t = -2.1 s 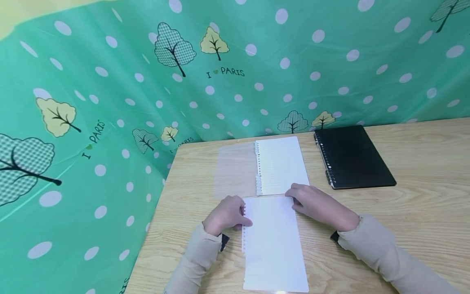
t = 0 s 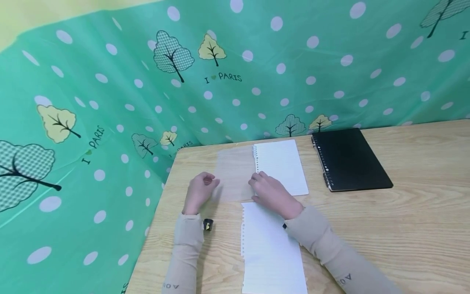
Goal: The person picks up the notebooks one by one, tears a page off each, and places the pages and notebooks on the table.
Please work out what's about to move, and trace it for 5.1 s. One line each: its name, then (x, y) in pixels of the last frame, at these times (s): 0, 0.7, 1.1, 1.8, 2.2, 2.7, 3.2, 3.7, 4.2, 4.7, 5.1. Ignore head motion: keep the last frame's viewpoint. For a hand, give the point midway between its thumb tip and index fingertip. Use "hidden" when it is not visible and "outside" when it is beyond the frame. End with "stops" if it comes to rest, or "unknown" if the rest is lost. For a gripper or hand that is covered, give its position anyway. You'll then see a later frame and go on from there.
white spiral notebook with translucent cover: (266, 166) (265, 167) (265, 167) (265, 168) (264, 168) (262, 168) (268, 165) (273, 167) (276, 167) (279, 166) (280, 168)
left hand: (214, 180) (211, 182) (211, 183) (209, 180) (208, 177) (209, 171) (213, 168) (227, 171) (238, 173) (245, 173) (251, 175)
right hand: (250, 191) (251, 192) (249, 192) (249, 194) (249, 194) (248, 192) (227, 166) (222, 153) (226, 155) (236, 152) (244, 151)

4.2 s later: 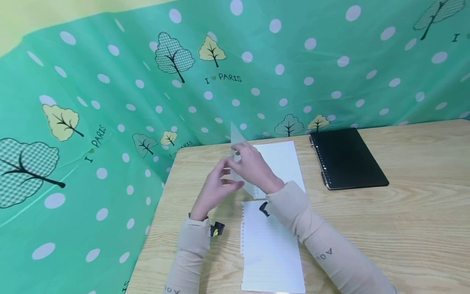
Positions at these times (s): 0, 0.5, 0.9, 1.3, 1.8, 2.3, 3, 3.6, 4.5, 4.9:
white spiral notebook with translucent cover: (275, 165) (278, 164) (279, 166) (266, 174) (265, 169) stops
left hand: (237, 172) (244, 171) (251, 174) (255, 177) (257, 179) (257, 182) (255, 189) stops
right hand: (226, 154) (236, 151) (244, 150) (253, 150) (266, 152) (274, 158) (284, 165) (284, 170) (284, 177) (283, 174)

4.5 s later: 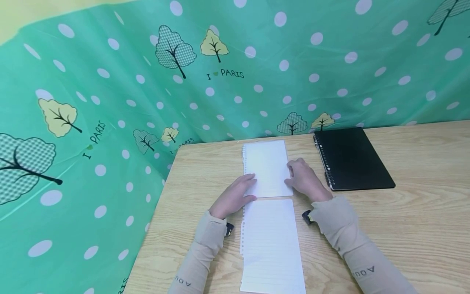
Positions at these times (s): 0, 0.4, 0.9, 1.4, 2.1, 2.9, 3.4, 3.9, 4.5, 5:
left hand: (254, 189) (254, 189) (257, 187) (271, 181) (307, 182) (344, 188) (347, 189) (346, 188) (340, 183) (341, 184)
right hand: (286, 177) (286, 174) (286, 169) (297, 163) (329, 157) (362, 151) (375, 156) (378, 159) (383, 159) (388, 156)

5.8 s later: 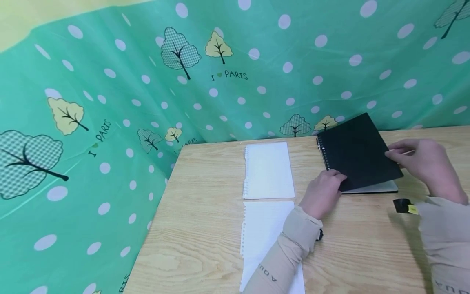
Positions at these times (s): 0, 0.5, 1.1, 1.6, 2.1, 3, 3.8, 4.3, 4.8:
black spiral notebook: (358, 156) (354, 154) (350, 154) (349, 156) (344, 157) (337, 156) (326, 160) stops
left hand: (343, 185) (343, 181) (351, 174) (349, 148) (341, 144) (317, 148) (295, 155) (284, 160) (280, 164)
right hand: (392, 151) (382, 149) (372, 149) (359, 160) (340, 169) (322, 177) (314, 184) (311, 186) (310, 188)

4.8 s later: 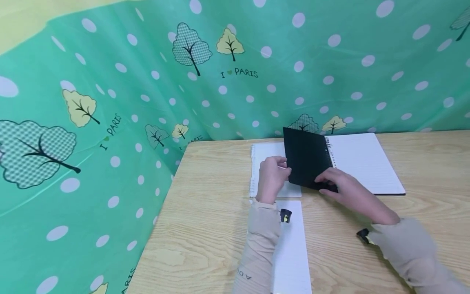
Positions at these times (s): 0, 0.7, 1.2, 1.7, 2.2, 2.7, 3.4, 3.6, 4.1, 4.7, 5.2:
left hand: (288, 164) (283, 172) (283, 176) (284, 177) (284, 178) (289, 170) (328, 165) (332, 169) (336, 172) (334, 176) unknown
right hand: (318, 188) (317, 191) (320, 193) (321, 194) (320, 194) (320, 185) (348, 158) (352, 157) (355, 152) (362, 142) (361, 143)

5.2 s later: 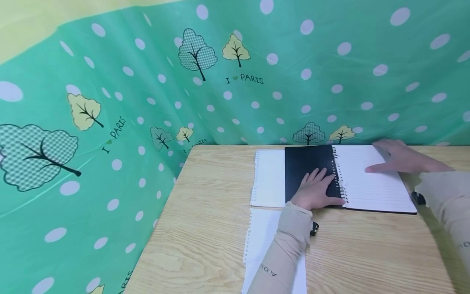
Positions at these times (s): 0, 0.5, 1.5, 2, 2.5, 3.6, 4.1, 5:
lined notebook page: (372, 178) (371, 177) (372, 177) (375, 180) (370, 182) (363, 182) stops
right hand: (370, 154) (369, 156) (382, 148) (381, 157) (373, 165) (369, 177) (373, 178) (380, 185)

